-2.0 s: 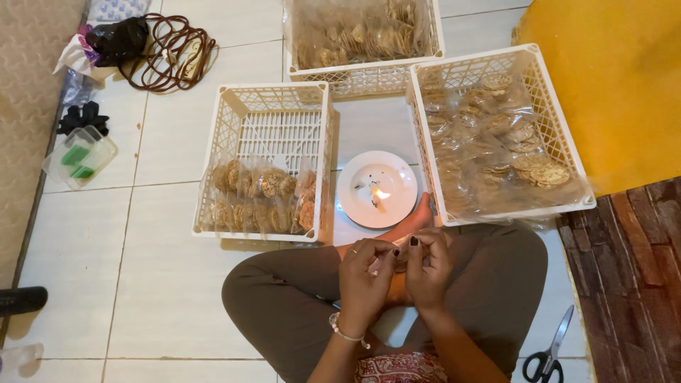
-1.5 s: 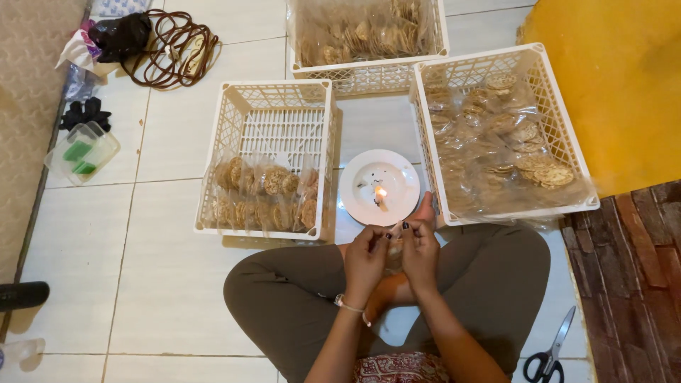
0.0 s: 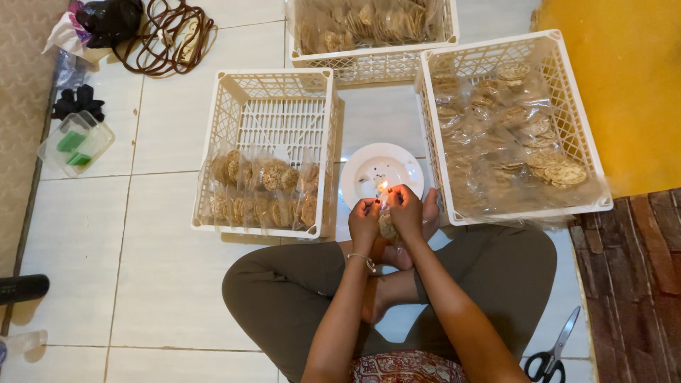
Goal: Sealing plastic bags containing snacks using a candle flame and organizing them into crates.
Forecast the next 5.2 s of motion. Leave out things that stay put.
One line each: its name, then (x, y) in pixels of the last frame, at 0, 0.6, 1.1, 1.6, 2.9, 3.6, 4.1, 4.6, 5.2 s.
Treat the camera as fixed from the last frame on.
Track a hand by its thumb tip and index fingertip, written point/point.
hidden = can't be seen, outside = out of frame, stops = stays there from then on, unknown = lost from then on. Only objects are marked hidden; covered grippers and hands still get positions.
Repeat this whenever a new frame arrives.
clear plastic bag of round crackers: (386, 221) (406, 239) (406, 250) (414, 249) (388, 216) (398, 205) (397, 203) (394, 203) (391, 210)
left hand: (377, 202)/(378, 201) (407, 231)/(405, 209) (416, 250)/(403, 221) (405, 247)/(404, 234) (378, 206)/(379, 205) (388, 195)/(386, 194) (384, 193)/(383, 192) (379, 195)/(378, 194) (376, 205)/(376, 203)
right hand: (393, 193)/(389, 198) (422, 220)/(415, 221) (431, 233)/(424, 237) (443, 230)/(437, 230) (401, 191)/(399, 191) (403, 171)/(400, 171) (398, 167)/(396, 167) (396, 170)/(394, 169) (393, 179)/(390, 178)

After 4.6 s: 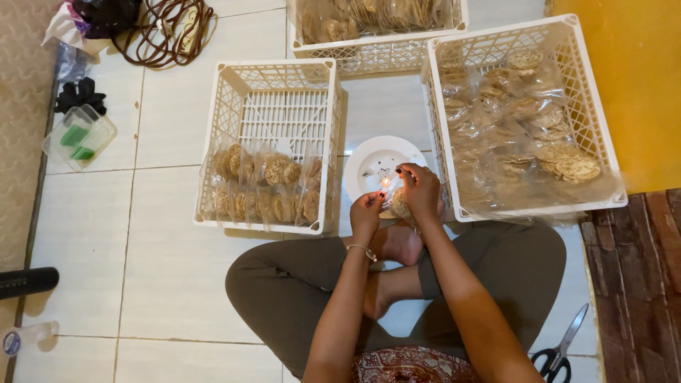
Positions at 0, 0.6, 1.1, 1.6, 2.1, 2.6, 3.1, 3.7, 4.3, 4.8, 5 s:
clear plastic bag of round crackers: (398, 202) (395, 210) (400, 229) (407, 272) (407, 280) (404, 283) (408, 270) (407, 238) (406, 220) (402, 214) (401, 212)
left hand: (383, 194)/(382, 193) (380, 204)/(380, 202) (384, 239)/(384, 234) (407, 284)/(399, 288) (417, 298)/(394, 284) (415, 293)/(399, 271) (398, 267)/(396, 263) (400, 225)/(399, 225) (389, 210)/(390, 209) (385, 204)/(386, 203) (383, 202)/(384, 201)
right hand: (400, 169)/(398, 168) (397, 178)/(394, 177) (418, 217)/(411, 215) (439, 273)/(434, 267) (437, 281)/(429, 274) (433, 282)/(426, 271) (428, 247)/(412, 229) (412, 206)/(409, 208) (405, 191)/(402, 187) (399, 183)/(398, 180) (398, 181)/(397, 179)

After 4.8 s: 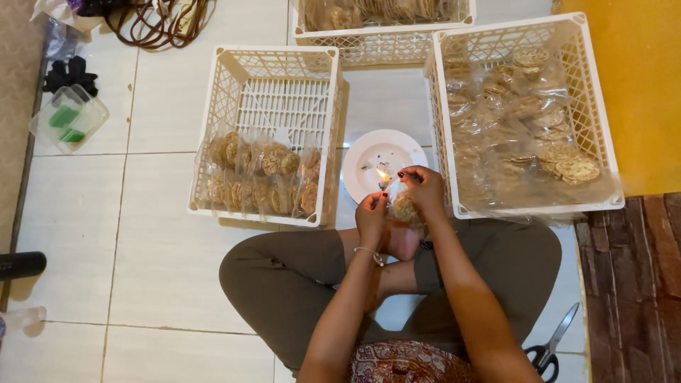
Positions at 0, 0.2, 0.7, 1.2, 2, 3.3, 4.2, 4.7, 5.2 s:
clear plastic bag of round crackers: (402, 206) (401, 204) (401, 203) (411, 215) (415, 278) (417, 275) (416, 260) (409, 246) (388, 228)
left hand: (385, 196)/(387, 195) (383, 193)/(384, 193) (383, 191)/(384, 191) (395, 212)/(395, 202) (448, 328)/(369, 272) (393, 275)/(395, 275) (384, 255)/(386, 248) (379, 229)/(382, 223) (372, 197)/(374, 191)
right hand: (400, 175)/(400, 172) (400, 172)/(399, 170) (401, 170)/(401, 168) (422, 188)/(420, 186) (442, 277)/(438, 274) (451, 254)/(451, 251) (455, 240)/(456, 239) (446, 227)/(447, 225) (420, 213)/(423, 214)

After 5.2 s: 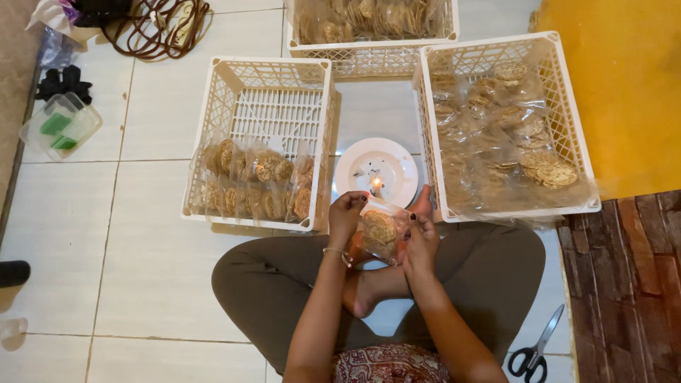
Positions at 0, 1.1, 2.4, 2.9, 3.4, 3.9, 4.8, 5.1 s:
clear plastic bag of round crackers: (381, 230) (383, 225) (382, 224) (381, 221) (380, 219) (379, 217) (383, 234) (389, 249)
left hand: (365, 199)/(367, 193) (372, 188)/(356, 188) (371, 186)/(354, 185) (371, 185)/(354, 184) (366, 187)/(350, 186) (364, 184)/(348, 184) (358, 243)/(319, 189) (361, 284)/(337, 205)
right hand: (412, 216)/(415, 216) (418, 211)/(419, 214) (415, 208)/(417, 209) (414, 206)/(416, 208) (414, 194)/(414, 199) (410, 201)/(412, 207) (420, 227)/(420, 226) (428, 239)/(426, 244)

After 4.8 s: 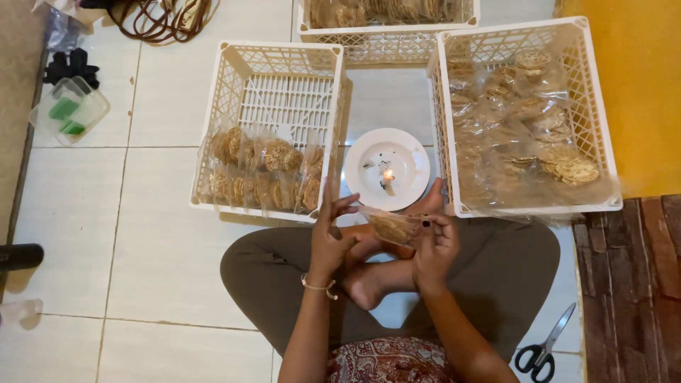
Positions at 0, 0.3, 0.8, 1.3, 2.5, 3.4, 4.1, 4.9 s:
clear plastic bag of round crackers: (392, 227) (397, 242) (398, 274) (406, 277) (385, 245) (387, 212) (386, 208) (383, 206)
left hand: (366, 235)/(327, 178) (369, 278)/(345, 196) (341, 373)/(318, 219) (393, 292)/(398, 281) (357, 217)/(362, 219) (368, 178)/(373, 180) (366, 173)/(372, 177) (364, 173)/(368, 176)
right hand: (430, 220)/(429, 219) (438, 233)/(436, 237) (454, 268)/(450, 266) (448, 270)/(445, 271) (420, 221)/(422, 223) (422, 187)/(422, 189) (423, 184)/(421, 184) (417, 179)/(415, 181)

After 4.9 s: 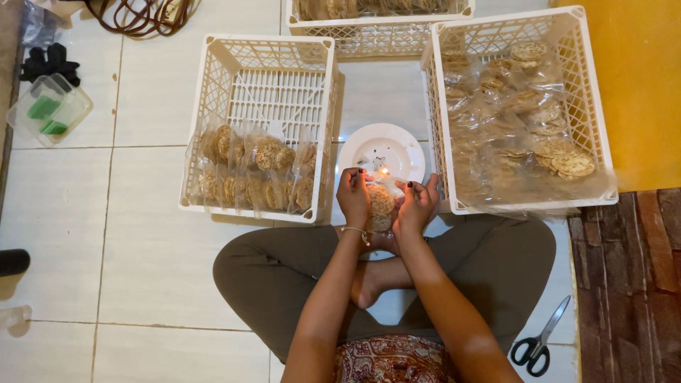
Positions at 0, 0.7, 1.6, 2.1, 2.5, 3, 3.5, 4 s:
clear plastic bag of round crackers: (380, 204) (386, 209) (413, 281) (414, 280) (423, 278) (415, 290) (415, 289) (410, 299)
left hand: (360, 171)/(364, 173) (357, 181)/(364, 184) (416, 365)/(379, 278) outside/(274, 289) (206, 288)/(217, 296) (427, 334)/(355, 270) (413, 339)/(371, 273) (430, 325)/(406, 286)
right hand: (414, 176)/(413, 178) (418, 184)/(417, 183) (468, 276)/(468, 277) (471, 276)/(470, 276) (483, 274)/(481, 273) (478, 289)/(474, 289) (472, 286)/(472, 286) (460, 290)/(455, 288)

